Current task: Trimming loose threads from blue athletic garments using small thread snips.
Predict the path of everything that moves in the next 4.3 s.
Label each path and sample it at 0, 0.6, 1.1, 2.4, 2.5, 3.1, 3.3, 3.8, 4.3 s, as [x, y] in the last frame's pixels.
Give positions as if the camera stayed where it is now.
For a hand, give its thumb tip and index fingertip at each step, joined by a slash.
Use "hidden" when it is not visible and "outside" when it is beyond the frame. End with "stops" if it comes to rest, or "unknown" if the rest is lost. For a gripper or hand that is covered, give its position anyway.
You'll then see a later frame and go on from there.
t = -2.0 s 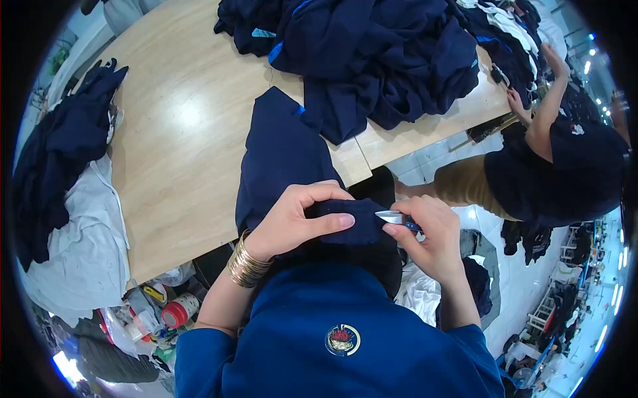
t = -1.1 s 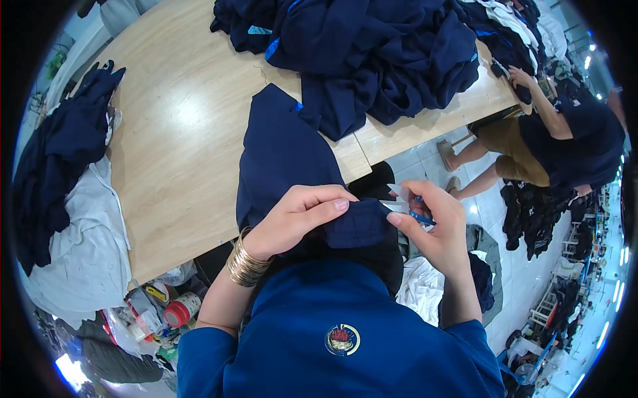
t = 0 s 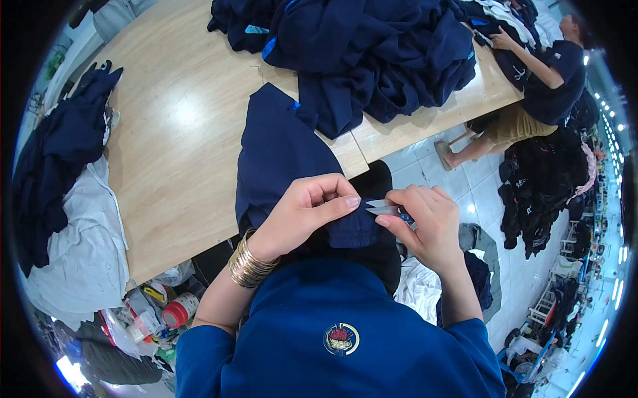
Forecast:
blue-handled thread snips: [393, 210] [395, 211] [389, 208] [389, 218] [389, 218] [385, 220] [384, 223] [433, 191] [417, 203]
left hand: [354, 201]/[354, 208] [357, 195]/[354, 208] [355, 196]/[352, 208] [355, 209]/[350, 191] [355, 211]/[349, 188] [355, 213]/[341, 179] [353, 214]/[343, 180] [349, 217]/[353, 179] [355, 212]/[357, 207]
right hand: [376, 224]/[393, 201] [380, 221]/[396, 206] [374, 217]/[392, 206] [376, 227]/[390, 214] [376, 227]/[391, 214] [373, 229]/[388, 217] [373, 229]/[389, 216] [395, 187]/[400, 176] [380, 200]/[389, 188]

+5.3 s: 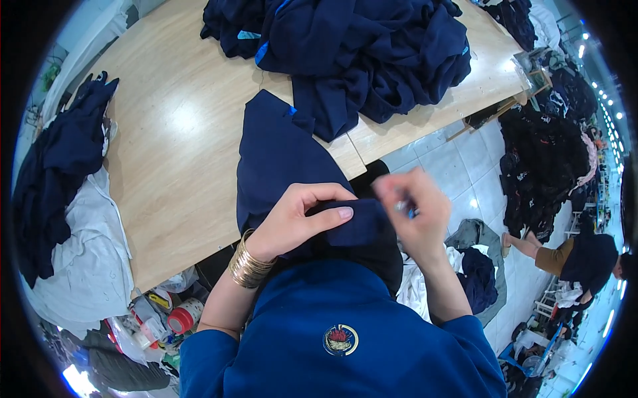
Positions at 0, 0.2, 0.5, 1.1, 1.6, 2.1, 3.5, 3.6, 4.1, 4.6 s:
blue-handled thread snips: [407, 207] [425, 190] [413, 200] [419, 212] [392, 205] [386, 202] [386, 231] [401, 215] [411, 200] [380, 205]
left hand: [347, 212]/[359, 205] [343, 209]/[353, 202] [350, 216]/[361, 208] [349, 214]/[359, 203] [337, 207]/[347, 193] [338, 213]/[345, 199] [344, 201]/[360, 203] [346, 204]/[360, 204] [338, 198]/[352, 200] [338, 197]/[351, 199]
right hand: [383, 192]/[389, 177] [392, 184]/[402, 168] [386, 189]/[392, 179] [383, 207]/[384, 190] [375, 214]/[387, 192] [371, 213]/[387, 199] [369, 212]/[372, 196] [392, 192]/[392, 183] [376, 209]/[385, 168] [367, 217]/[383, 196]

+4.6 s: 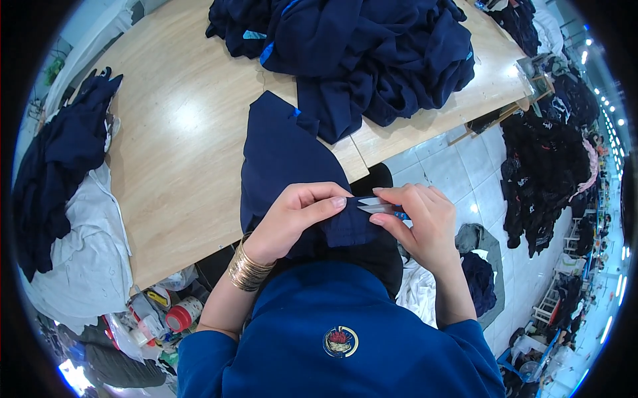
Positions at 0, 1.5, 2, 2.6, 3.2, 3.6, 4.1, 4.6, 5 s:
navy blue athletic garment: [294, 171] [297, 175] [297, 172] [296, 173] [295, 173] [296, 172] [289, 185] [248, 193] [239, 192]
blue-handled thread snips: [384, 208] [409, 193] [396, 247] [399, 214] [376, 220] [387, 206] [369, 184] [320, 179] [276, 164]
left hand: [342, 199]/[354, 201] [347, 236]/[353, 211] [356, 227]/[356, 207] [348, 225]/[349, 204] [347, 229]/[350, 205] [344, 230]/[346, 205] [300, 233]/[303, 206] [241, 212]/[232, 195] [227, 217]/[235, 194]
right hand: [370, 219]/[386, 199] [379, 199]/[376, 198] [370, 226]/[378, 213] [379, 228]/[396, 202] [370, 233]/[389, 213] [378, 219]/[391, 198] [338, 219]/[348, 205] [278, 193]/[288, 181] [251, 183]/[256, 169]

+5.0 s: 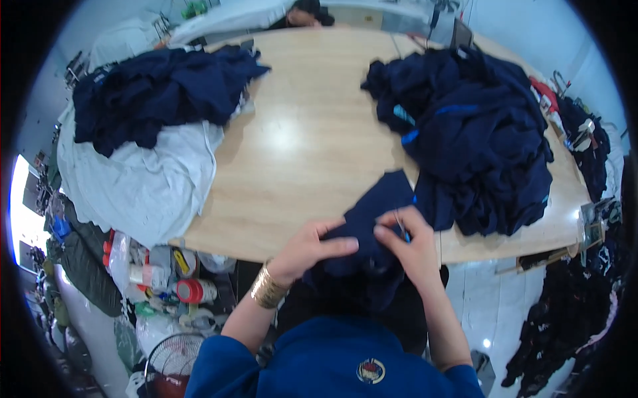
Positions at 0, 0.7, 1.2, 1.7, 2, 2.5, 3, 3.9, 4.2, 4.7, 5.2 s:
navy blue athletic garment: [367, 234] [358, 220] [367, 222] [372, 228] [372, 223] [383, 229] [388, 238] stops
blue-handled thread snips: [403, 229] [373, 232] [375, 242] [388, 270] [389, 265] [395, 279] [428, 255] [414, 272] [413, 273] [439, 251] [428, 267]
left hand: [354, 246]/[360, 233] [344, 240]/[339, 235] [350, 249]/[346, 243] [368, 253]/[359, 249] [369, 251]/[362, 252] [385, 258]/[384, 256] [385, 267]/[382, 257] [386, 275]/[375, 266] [383, 277]/[374, 265] [383, 282]/[374, 268] [380, 284]/[378, 269]
right hand: [379, 232]/[386, 224] [373, 238]/[374, 216] [370, 249]/[375, 230] [375, 257]/[378, 248] [383, 255]/[383, 248] [395, 261]/[397, 256] [415, 264]/[424, 246] [411, 284]/[422, 264] [408, 285]/[421, 266] [428, 261]/[426, 251] [412, 280]/[425, 254]

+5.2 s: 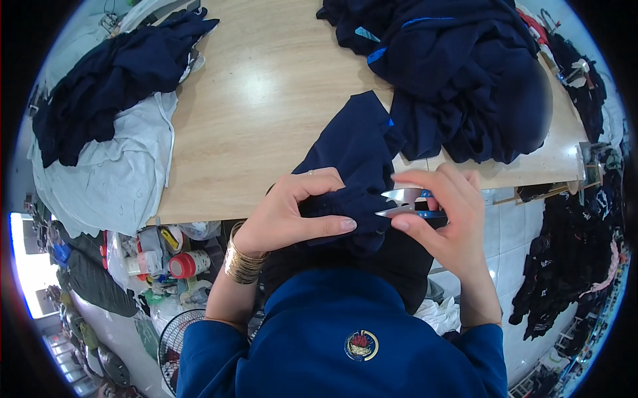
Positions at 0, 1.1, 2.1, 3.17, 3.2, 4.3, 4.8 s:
navy blue athletic garment: [351, 171] [357, 177] [370, 174] [372, 172] [372, 172] [375, 171] [367, 171]
blue-handled thread snips: [412, 203] [426, 189] [411, 216] [415, 218] [414, 217] [419, 213] [429, 232]
left hand: [351, 228]/[349, 208] [349, 192]/[358, 189] [370, 207]/[374, 201] [374, 208]/[377, 202] [373, 209]/[376, 202] [369, 215]/[375, 204] [325, 187]/[346, 195]
right hand: [393, 221]/[406, 186] [379, 210]/[384, 193] [403, 227]/[419, 208] [406, 222]/[423, 210] [406, 223]/[423, 212] [395, 232]/[403, 203] [410, 213]/[434, 203]

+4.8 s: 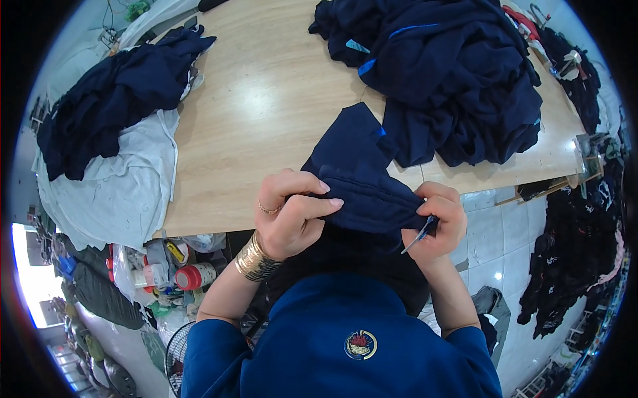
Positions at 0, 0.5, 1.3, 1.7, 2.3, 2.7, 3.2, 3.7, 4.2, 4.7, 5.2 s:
navy blue athletic garment: [357, 179] [359, 181] [351, 186] [354, 179] [349, 178] [352, 177] [356, 178] [358, 181] [351, 169] [338, 186] [348, 116]
blue-handled thread snips: [420, 234] [421, 248] [436, 228] [429, 247] [447, 234] [419, 229] [430, 225] [418, 237] [445, 229] [422, 187] [377, 25]
left hand: [319, 195]/[338, 201] [323, 202]/[336, 209] [381, 277]/[395, 271] [365, 208]/[372, 223] [369, 216]/[376, 208] [370, 219]/[374, 201] [379, 218]/[381, 209] [377, 222]/[378, 219] [372, 209]/[375, 206] [377, 227]/[384, 208] [280, 247]/[286, 244]
right hand: [402, 216]/[422, 206] [398, 229]/[421, 218] [417, 207]/[432, 211] [412, 222]/[431, 223] [412, 249]/[427, 217] [407, 237]/[425, 213] [415, 233]/[428, 210] [405, 242]/[422, 224] [400, 242]/[422, 201] [418, 183]/[409, 166] [353, 30]/[346, 23]

